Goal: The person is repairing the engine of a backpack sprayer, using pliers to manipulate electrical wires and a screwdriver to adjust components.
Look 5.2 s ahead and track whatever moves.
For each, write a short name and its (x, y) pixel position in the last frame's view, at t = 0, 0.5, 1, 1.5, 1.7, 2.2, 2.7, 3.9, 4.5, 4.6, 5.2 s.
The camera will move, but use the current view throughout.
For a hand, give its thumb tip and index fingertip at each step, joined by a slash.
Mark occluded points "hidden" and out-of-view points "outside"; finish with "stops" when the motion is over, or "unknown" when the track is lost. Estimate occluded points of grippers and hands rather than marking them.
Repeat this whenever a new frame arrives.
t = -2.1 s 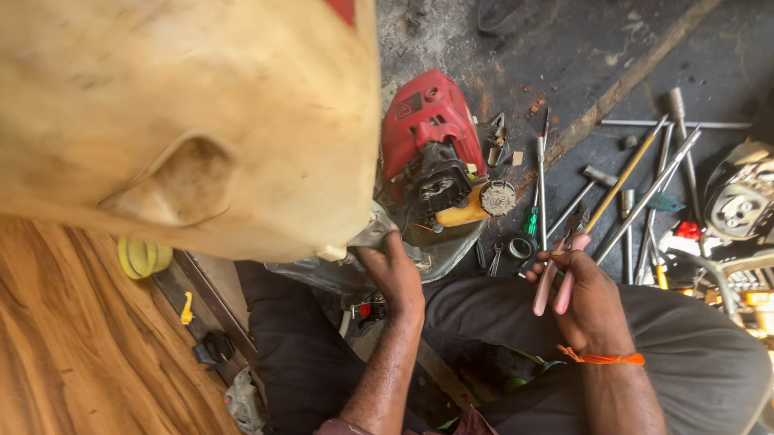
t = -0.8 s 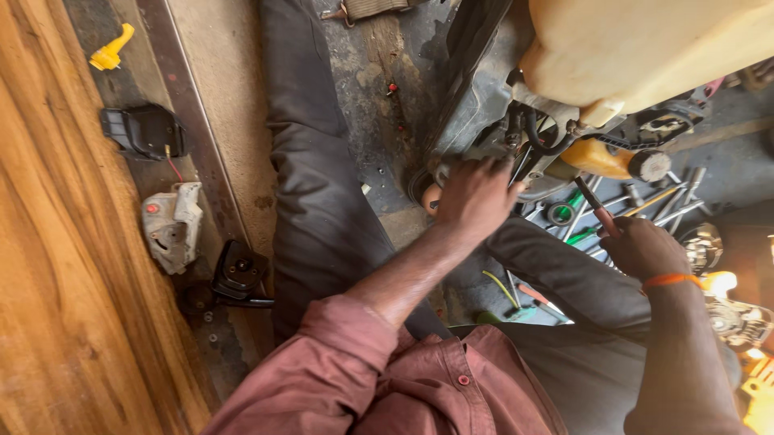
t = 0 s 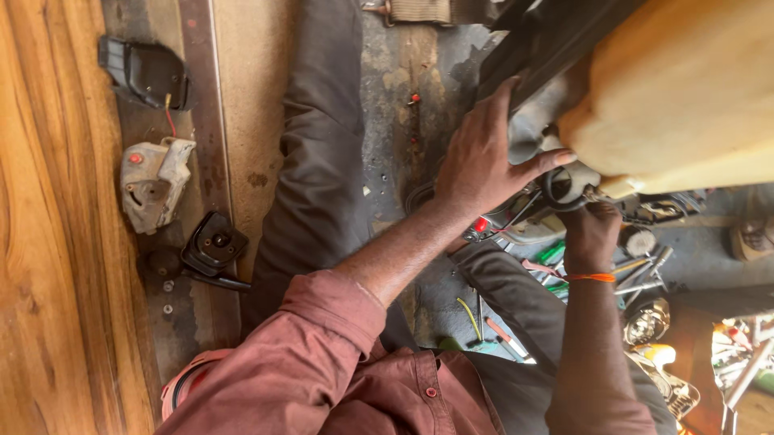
backpack sprayer with cream tank and red engine: (659, 115) (627, 119) (629, 119) (626, 120) (625, 120) (610, 115) (617, 124) (637, 106) stops
left hand: (564, 163)/(506, 76) (559, 160)/(508, 85) (553, 160)/(502, 93) (552, 164)/(505, 93) (552, 166)/(505, 95) (546, 154)/(491, 90) (546, 165)/(491, 97) (504, 169)/(466, 132) (503, 176)/(489, 165) (523, 200)/(514, 193) (506, 217)/(502, 196)
right hand: (556, 194)/(560, 179) (549, 208)/(556, 203) (552, 170)/(558, 164) (551, 173)/(551, 176) (549, 171)/(559, 169) (534, 172)/(551, 163) (531, 190)/(564, 168) (537, 176)/(552, 163) (557, 185)/(564, 171) (558, 178)/(561, 170) (525, 192)/(526, 176)

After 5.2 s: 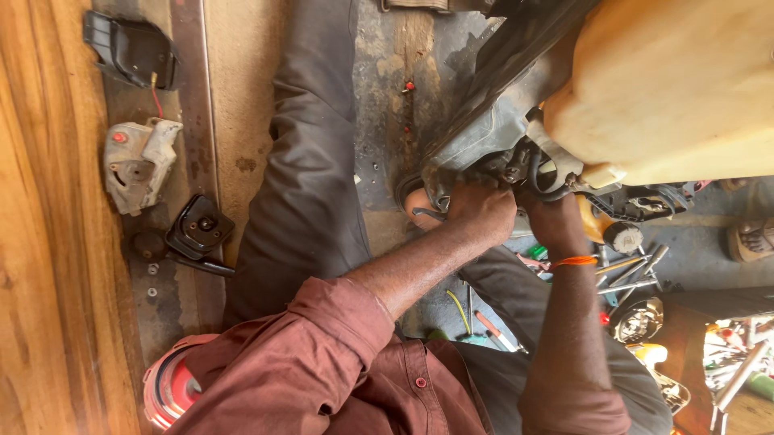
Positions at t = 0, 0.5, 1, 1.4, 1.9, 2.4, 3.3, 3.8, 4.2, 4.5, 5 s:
pink-handled pliers: hidden hidden hidden (545, 267) (545, 267) (545, 267) (545, 267) (545, 267) (545, 267) (545, 267) (524, 277)
backpack sprayer with cream tank and red engine: (629, 103) (629, 103) (629, 103) (629, 103) (614, 96) (612, 94) (637, 81) (661, 119) stops
left hand: (497, 212)/(494, 191) (519, 213)/(520, 178) (531, 192)/(532, 182) (496, 201)/(497, 189) (511, 161)/(477, 91) (510, 159)/(477, 87) (493, 136)/(460, 99) (500, 206)/(502, 187) (522, 208)/(518, 200) (508, 205)/(490, 198) (505, 223)/(498, 200)
right hand: (516, 187)/(518, 171) (525, 193)/(540, 174) (526, 184)/(528, 176) (532, 172)/(534, 159) (530, 155)/(533, 157) (530, 168)/(539, 161) (528, 178)/(525, 168) (526, 194)/(517, 185) (523, 199)/(524, 190) (526, 208)/(525, 187) (527, 289)/(533, 281)

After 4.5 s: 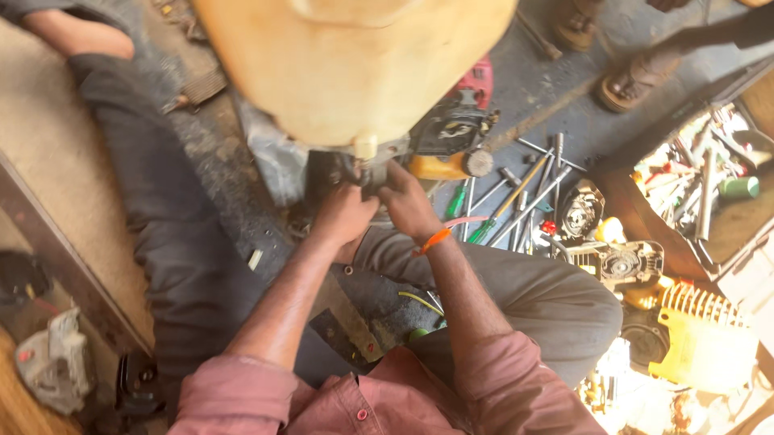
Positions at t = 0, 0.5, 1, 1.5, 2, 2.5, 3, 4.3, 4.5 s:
pink-handled pliers: (467, 221) (460, 233) (558, 238) (403, 253) (396, 242) (399, 234) (389, 223) (389, 193) (383, 189)
backpack sprayer with cream tank and red engine: (369, 73) (369, 73) (369, 73) (369, 73) (369, 73) (369, 73) (369, 73) (369, 73) (392, 106)
left hand: (376, 197)/(365, 199) (380, 214)/(367, 198) (382, 207)/(371, 188) (370, 206)/(368, 184) (364, 209)/(365, 184) (361, 208)/(368, 186) (374, 213)/(369, 187) (323, 167)/(269, 146) (333, 170)/(287, 148)
right hand: (383, 193)/(375, 177) (468, 240)/(471, 230) (575, 253)/(573, 242) (417, 283)/(381, 261) (406, 261)/(380, 233) (403, 242)/(373, 220) (375, 256)/(384, 227) (365, 221)/(383, 190) (363, 216)/(386, 185)

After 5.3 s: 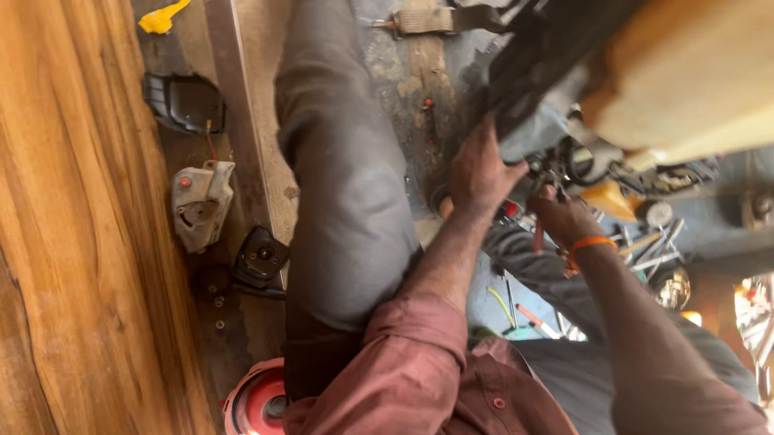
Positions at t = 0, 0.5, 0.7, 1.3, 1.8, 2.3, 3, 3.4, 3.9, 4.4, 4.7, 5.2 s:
pink-handled pliers: (550, 205) (563, 214) (557, 212) (535, 243) (562, 280) (608, 247) (587, 240) stops
backpack sprayer with cream tank and red engine: (659, 91) (650, 94) (635, 88) (662, 118) (750, 109) outside stops
red-button switch with wires: (509, 209) (509, 209) (509, 209) (509, 209) (509, 209) (498, 215) (485, 222) hidden hidden hidden hidden (492, 222)
left hand: (528, 162)/(491, 108) (529, 162)/(496, 107) (527, 157)/(495, 105) (522, 173)/(488, 108) (525, 163)/(495, 131) (530, 206)/(527, 175) (521, 206)/(521, 172) (545, 208)/(547, 179) (552, 206)/(547, 176) (562, 203)/(548, 186) (565, 201)/(550, 186) (563, 193)/(548, 177)
right hand: (533, 200)/(550, 226) (535, 206)/(553, 230) (535, 206)/(553, 235) (535, 207)/(518, 221) (590, 266)/(562, 265) (605, 241)/(599, 246) (566, 215)/(555, 189) (604, 202)/(591, 187) (573, 207)/(573, 187) (565, 207)/(568, 192) (566, 207)/(568, 191) (566, 200)/(559, 172)

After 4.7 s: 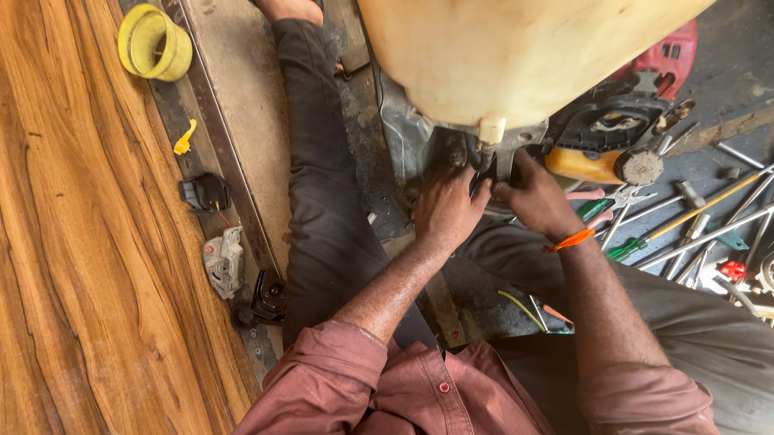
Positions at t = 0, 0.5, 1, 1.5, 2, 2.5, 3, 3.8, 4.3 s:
left hand: (488, 181)/(474, 170) (486, 173)/(471, 161) (500, 161)/(489, 152) (506, 169)/(485, 155) (512, 160)/(490, 147) (514, 166)/(490, 151) (511, 174)/(481, 165) (502, 180)/(462, 172) (507, 190)/(473, 166)
right hand: (494, 187)/(502, 167) (493, 179)/(495, 149) (497, 171)/(494, 141) (493, 171)/(498, 147) (491, 177)/(502, 145) (504, 179)/(518, 142) (503, 185)/(516, 146) (499, 170)/(488, 143) (498, 156)/(483, 149)

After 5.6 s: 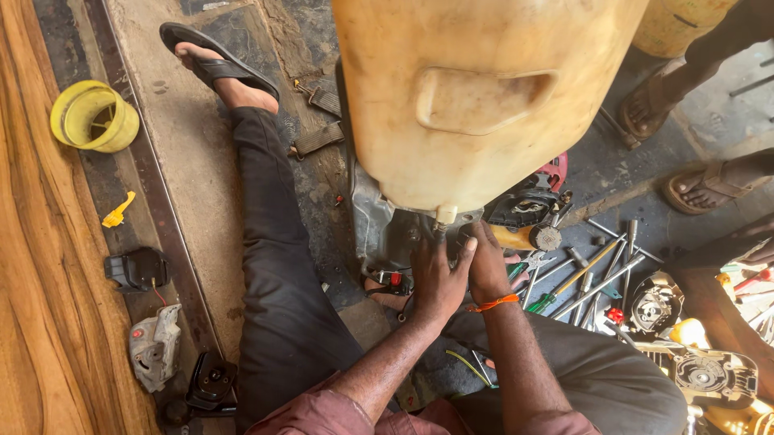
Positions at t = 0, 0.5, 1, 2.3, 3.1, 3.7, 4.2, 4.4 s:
backpack sprayer with cream tank and red engine: (472, 121) (472, 121) (472, 121) (472, 121) (472, 121) (487, 112) (460, 107) (455, 105)
left hand: (475, 245)/(441, 220) (479, 243)/(446, 218) (454, 247)/(446, 230) (470, 251)/(454, 233) (478, 247)/(445, 226) (485, 232)/(452, 214) (434, 235)/(428, 223) (437, 232)/(423, 216)
right hand: (475, 228)/(461, 225) (470, 224)/(457, 221) (482, 219)/(470, 205) (490, 224)/(476, 216) (487, 222)/(477, 203) (493, 220)/(468, 220) (442, 231)/(429, 223) (456, 284)/(452, 253)

